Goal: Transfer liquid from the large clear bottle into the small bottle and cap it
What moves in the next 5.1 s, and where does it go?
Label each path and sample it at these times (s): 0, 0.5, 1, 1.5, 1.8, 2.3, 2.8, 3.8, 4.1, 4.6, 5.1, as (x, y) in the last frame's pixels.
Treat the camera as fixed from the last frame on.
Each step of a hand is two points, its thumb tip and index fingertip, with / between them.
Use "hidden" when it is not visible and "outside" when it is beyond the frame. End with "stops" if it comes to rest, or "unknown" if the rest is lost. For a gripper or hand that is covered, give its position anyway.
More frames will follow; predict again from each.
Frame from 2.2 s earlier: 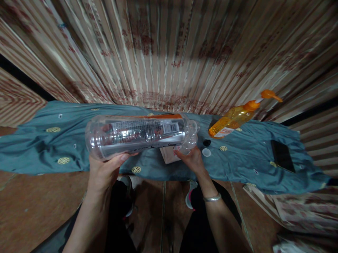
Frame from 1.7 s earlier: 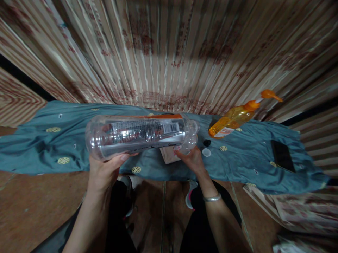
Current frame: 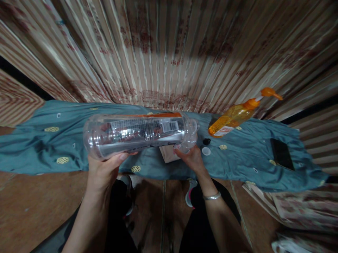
left hand: (133, 150)/(110, 119) (133, 150)/(111, 121) (133, 151)/(116, 124) (133, 151)/(116, 123) (133, 151)/(115, 129) (133, 152)/(115, 130) (134, 151)/(113, 123) (134, 151)/(115, 125) (133, 152)/(111, 120) (132, 150)/(108, 117) (130, 152)/(118, 134)

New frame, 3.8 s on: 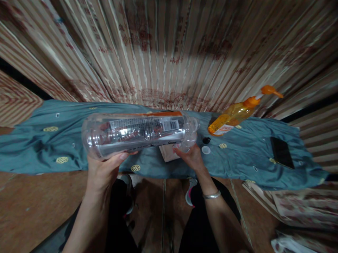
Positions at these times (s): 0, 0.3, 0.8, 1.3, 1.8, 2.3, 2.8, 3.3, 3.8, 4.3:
left hand: (134, 150)/(114, 124) (133, 151)/(110, 119) (131, 149)/(106, 116) (130, 151)/(117, 133) (131, 154)/(110, 122) (125, 153)/(104, 116) (126, 148)/(99, 115) (123, 147)/(108, 122) (123, 147)/(104, 118) (119, 146)/(104, 119)

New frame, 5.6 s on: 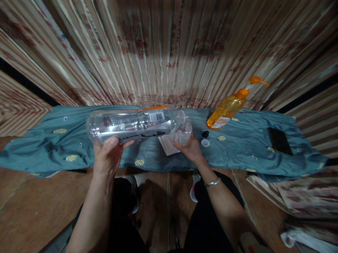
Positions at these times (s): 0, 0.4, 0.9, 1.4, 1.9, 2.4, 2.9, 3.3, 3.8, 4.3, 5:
large clear plastic bottle with label: (134, 124) (135, 124) (137, 124) (142, 115) (142, 116) (139, 117) (138, 118) (135, 117) (135, 118) (133, 118) (131, 118)
left hand: (120, 136)/(108, 118) (118, 138)/(105, 118) (121, 135)/(110, 115) (124, 123)/(113, 105) (126, 123)/(118, 111) (124, 125)/(116, 110) (125, 125)/(112, 104) (123, 124)/(108, 101) (123, 125)/(95, 96) (121, 127)/(96, 97) (118, 127)/(89, 98)

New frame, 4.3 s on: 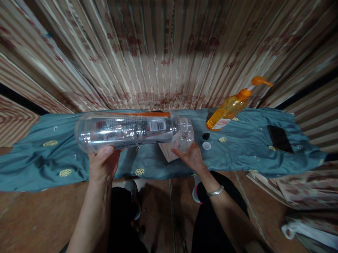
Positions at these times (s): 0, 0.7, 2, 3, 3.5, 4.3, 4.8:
left hand: (117, 146)/(86, 110) (113, 145)/(78, 110) (113, 144)/(78, 109) (111, 144)/(74, 110) (111, 145)/(76, 111) (111, 145)/(79, 110) (112, 143)/(84, 111)

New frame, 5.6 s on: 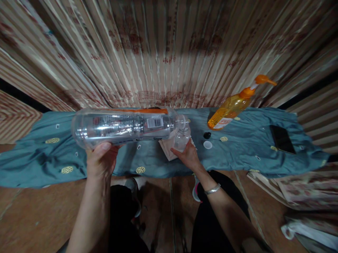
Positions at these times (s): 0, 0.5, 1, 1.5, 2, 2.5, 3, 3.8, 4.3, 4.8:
left hand: (114, 140)/(90, 109) (118, 140)/(80, 104) (118, 139)/(82, 104) (115, 141)/(86, 107) (115, 141)/(86, 105) (115, 141)/(86, 107) (115, 141)/(93, 110) (117, 141)/(85, 103) (121, 139)/(83, 101) (119, 140)/(79, 101)

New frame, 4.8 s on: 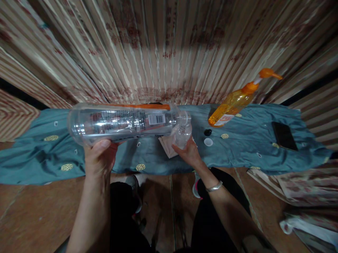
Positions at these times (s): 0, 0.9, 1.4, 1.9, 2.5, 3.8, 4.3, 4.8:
left hand: (116, 137)/(74, 96) (114, 138)/(79, 99) (114, 138)/(80, 98) (115, 137)/(82, 97) (117, 137)/(76, 94) (120, 135)/(76, 92) (119, 136)/(79, 93) (117, 136)/(78, 94)

